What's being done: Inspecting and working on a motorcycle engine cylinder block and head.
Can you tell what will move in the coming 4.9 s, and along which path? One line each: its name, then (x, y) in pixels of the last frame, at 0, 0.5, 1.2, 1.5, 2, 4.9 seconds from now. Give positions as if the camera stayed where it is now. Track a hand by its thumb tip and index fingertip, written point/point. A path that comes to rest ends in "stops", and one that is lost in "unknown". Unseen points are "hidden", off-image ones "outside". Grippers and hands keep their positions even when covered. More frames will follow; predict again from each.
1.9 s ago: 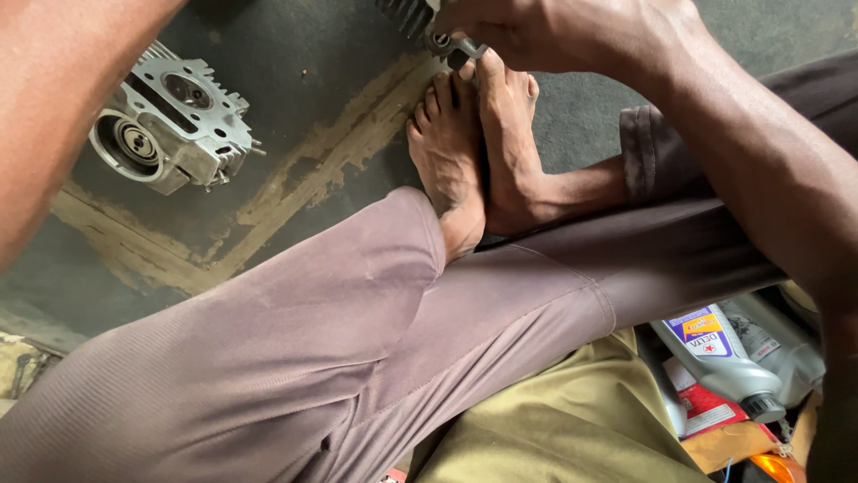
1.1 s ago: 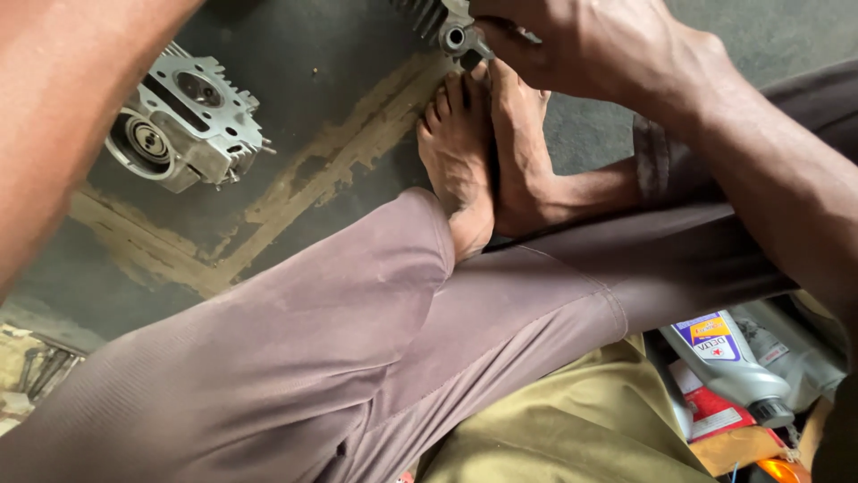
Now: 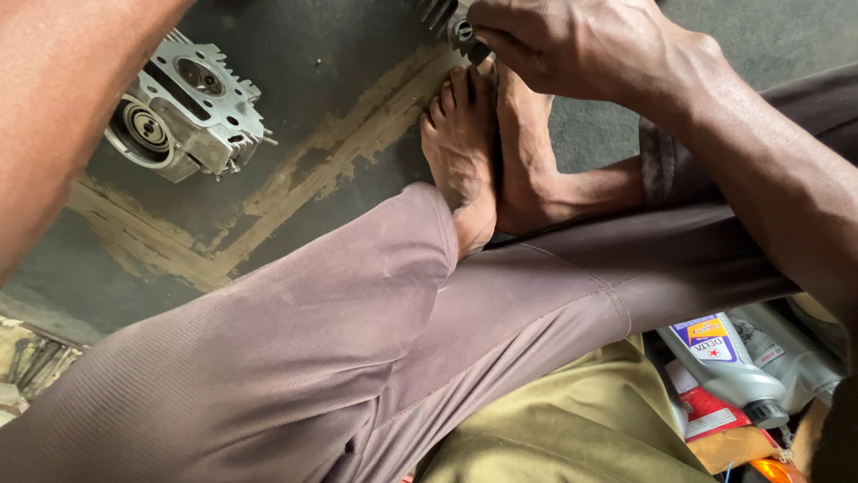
finned engine cylinder block: hidden (444, 15) (458, 20) (459, 22) (458, 22) (463, 26)
right hand: (488, 47)/(481, 24) (484, 61)/(474, 33) (486, 45)/(498, 33) (485, 52)/(488, 26) (482, 42)/(495, 29) unknown

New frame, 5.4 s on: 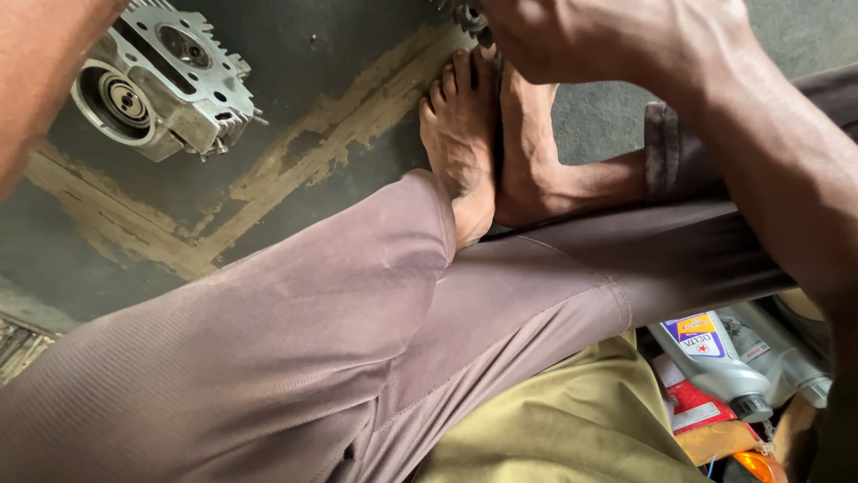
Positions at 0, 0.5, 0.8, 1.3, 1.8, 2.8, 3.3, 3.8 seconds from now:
finned engine cylinder block: (464, 8) (472, 6) outside outside outside outside outside outside
green-handled screwdriver: hidden hidden (498, 20) (499, 32) (499, 32) (513, 12) (541, 0) outside
left hand: (482, 86)/(475, 48) (483, 87)/(475, 48) (479, 83)/(474, 45) (482, 78)/(478, 40) (480, 80)/(476, 40) (486, 68)/(480, 33) unknown

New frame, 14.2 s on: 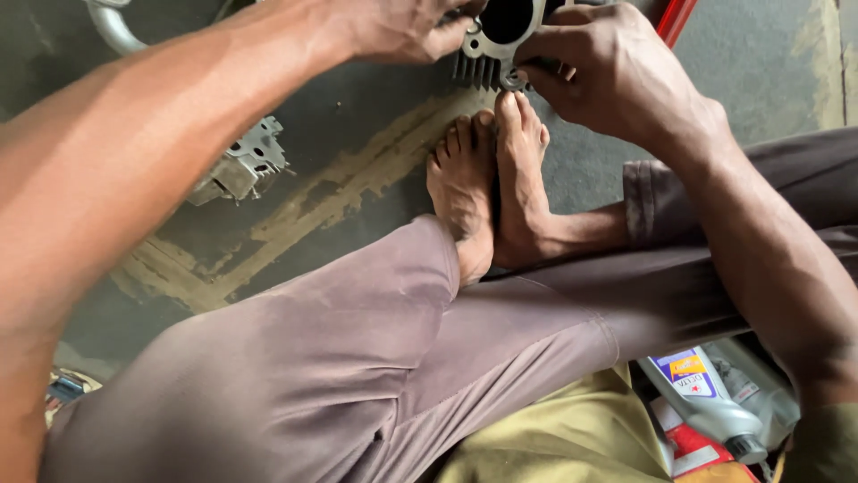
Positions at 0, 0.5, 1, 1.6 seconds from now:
green-handled screwdriver: (550, 67) (569, 75) (547, 107) (522, 143)
left hand: (467, 28)/(474, 15) (464, 36)/(457, 21) (471, 25)/(476, 11) (456, 41)/(449, 21)
right hand: (529, 77)/(530, 63) (552, 41)/(554, 35) (548, 47)/(551, 28) (540, 140)/(522, 102)

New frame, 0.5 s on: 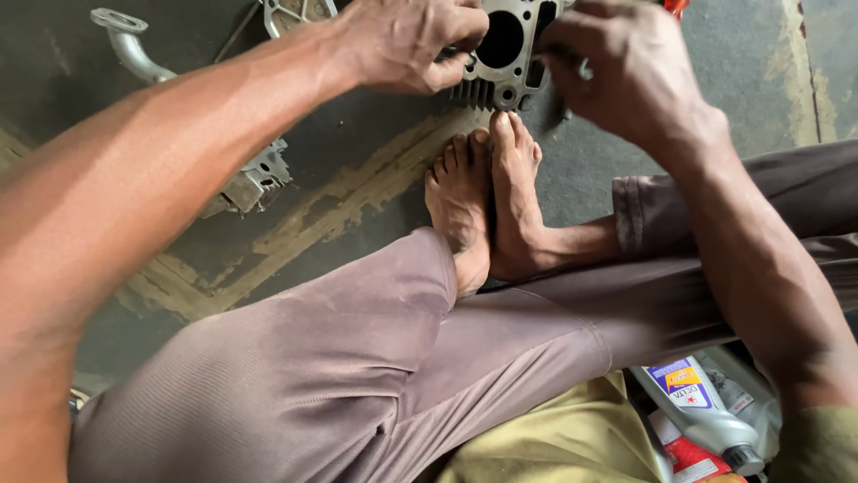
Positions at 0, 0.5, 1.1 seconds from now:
green-handled screwdriver: (564, 94) (544, 123) (520, 157)
left hand: (464, 56)/(458, 42) (471, 46)/(476, 33) (457, 61)/(449, 42)
right hand: (548, 62)/(549, 57) (544, 68)/(547, 50) (537, 155)/(520, 119)

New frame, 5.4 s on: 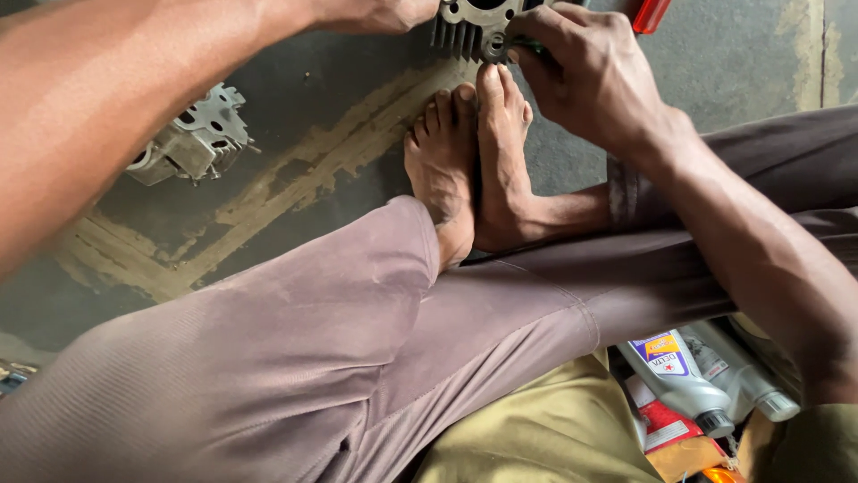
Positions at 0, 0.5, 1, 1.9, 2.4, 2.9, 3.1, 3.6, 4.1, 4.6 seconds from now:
green-handled screwdriver: (528, 47) (536, 51) (523, 48) (528, 70) (546, 67) hidden hidden hidden hidden hidden
right hand: (524, 52)/(525, 37) (519, 62)/(528, 44) (509, 58)/(529, 43) (511, 71)/(516, 51) (519, 65)/(516, 47) (541, 63)/(518, 46) (519, 62)/(514, 48) (512, 61)/(521, 52) (548, 61)/(513, 45) (535, 59)/(507, 46)

